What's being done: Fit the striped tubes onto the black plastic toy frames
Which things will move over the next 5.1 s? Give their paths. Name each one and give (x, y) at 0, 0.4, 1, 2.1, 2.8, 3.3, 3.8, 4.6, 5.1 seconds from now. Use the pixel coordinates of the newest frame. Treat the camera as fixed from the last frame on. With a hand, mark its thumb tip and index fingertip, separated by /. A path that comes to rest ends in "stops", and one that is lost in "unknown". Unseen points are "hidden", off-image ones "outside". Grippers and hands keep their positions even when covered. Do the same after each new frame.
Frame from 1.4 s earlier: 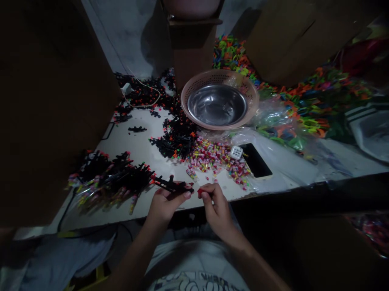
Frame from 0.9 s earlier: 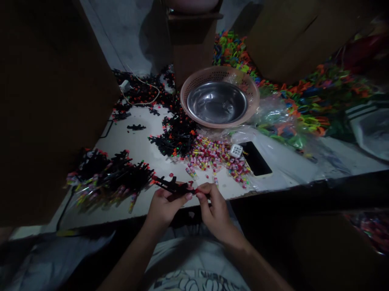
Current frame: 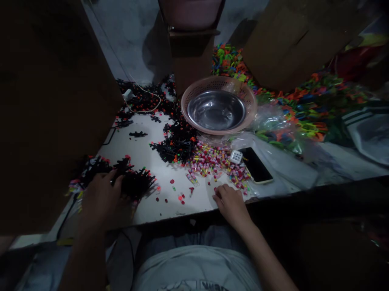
black toy frame with green tip: hidden hidden (186, 182) (179, 194) (155, 176) hidden hidden hidden hidden
black toy frame with green tip: hidden hidden hidden hidden hidden hidden (163, 145) (173, 183) (177, 187)
striped tube with pink cap: (216, 190) (210, 188) (200, 193) (202, 199) hidden hidden hidden hidden hidden
striped tube with pink cap: hidden hidden hidden hidden hidden hidden (211, 178) (197, 193) (199, 194)
left hand: (128, 177)/(125, 174) (162, 162)/(167, 156) (189, 186)/(186, 179) (195, 200)/(191, 194) (163, 183)/(161, 181) (150, 159)/(151, 152) (163, 152)/(166, 151) (189, 192)/(183, 186) (193, 193)/(187, 186)
right hand: (215, 193)/(215, 192) (213, 193)/(207, 190) (196, 200)/(195, 187) (205, 200)/(203, 203) (186, 194)/(187, 185) (197, 183)/(194, 178) (211, 181)/(209, 179) (202, 198)/(199, 195) (198, 201)/(196, 196)

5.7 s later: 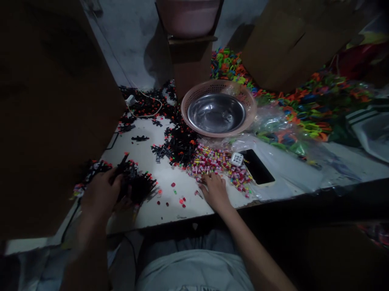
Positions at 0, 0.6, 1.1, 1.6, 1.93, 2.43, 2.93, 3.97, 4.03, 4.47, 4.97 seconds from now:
black plastic toy frame: hidden hidden (167, 172) (180, 188) (181, 188) (182, 191) (181, 194) hidden hidden hidden hidden
black plastic toy frame: hidden hidden hidden hidden hidden hidden hidden (166, 174) (166, 174) (171, 171) (177, 179)
striped tube with pink cap: hidden (205, 189) (196, 192) (202, 194) (203, 196) (204, 197) (205, 199) hidden hidden hidden hidden
left hand: (123, 175)/(120, 171) (173, 166)/(173, 162) (172, 179)/(169, 174) (194, 194)/(194, 189) (197, 196)/(196, 192) stops
right hand: (202, 184)/(202, 180) (204, 190)/(201, 188) (198, 195)/(196, 190) (204, 196)/(203, 194) (206, 197)/(205, 198) (207, 200)/(206, 202) (209, 203)/(207, 206) (198, 179)/(197, 177) (201, 178)/(199, 176) (195, 192)/(187, 186) (202, 189)/(197, 185)

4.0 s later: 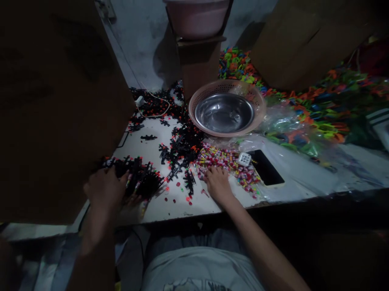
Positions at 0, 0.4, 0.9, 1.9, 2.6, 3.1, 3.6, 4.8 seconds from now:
black plastic toy frame: (173, 171) (178, 169) (184, 177) (184, 186) (184, 187) (174, 183) hidden hidden
striped tube with pink cap: hidden hidden (206, 182) (206, 194) (205, 195) (192, 191) hidden hidden
left hand: (134, 170)/(125, 168) (178, 174)/(175, 171) (187, 181)/(186, 175) (197, 193)/(192, 187) (199, 194)/(195, 189) (187, 186)/(183, 181) (135, 164)/(127, 159) (198, 190)/(197, 179)
right hand: (207, 177)/(206, 175) (201, 190)/(194, 183) (209, 186)/(204, 182) (209, 197)/(204, 194) (208, 200)/(201, 196) (193, 195)/(192, 188) (221, 170)/(215, 163) (214, 192)/(212, 186)

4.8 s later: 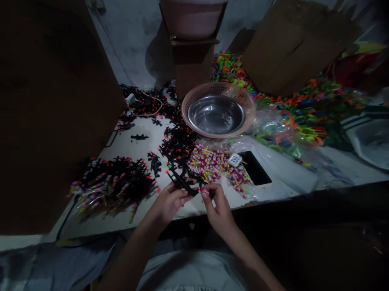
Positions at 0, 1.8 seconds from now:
striped tube with pink cap: (204, 191) (203, 204)
right hand: (205, 194)/(204, 188) (207, 211)/(203, 213)

